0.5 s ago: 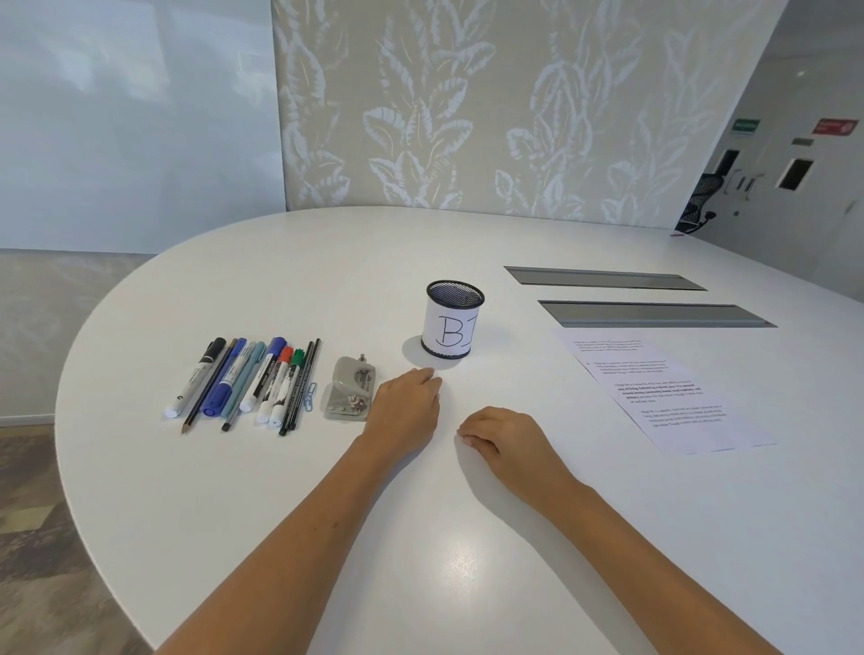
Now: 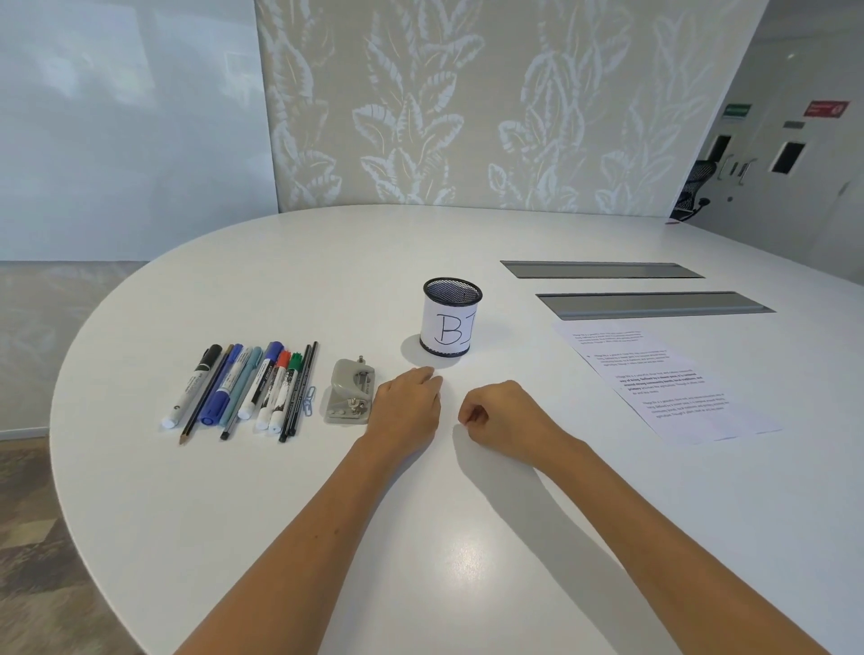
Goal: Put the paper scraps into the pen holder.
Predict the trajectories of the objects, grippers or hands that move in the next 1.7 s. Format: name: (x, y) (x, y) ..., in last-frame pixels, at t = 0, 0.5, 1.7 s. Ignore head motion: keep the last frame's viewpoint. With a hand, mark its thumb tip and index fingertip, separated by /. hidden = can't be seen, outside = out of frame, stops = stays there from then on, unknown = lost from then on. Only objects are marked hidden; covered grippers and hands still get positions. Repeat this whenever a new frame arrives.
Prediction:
small white paper scrap: (463, 425) hidden (459, 275)
right hand: (479, 416)/(462, 421) (486, 266)/(487, 260) (475, 270)/(457, 272)

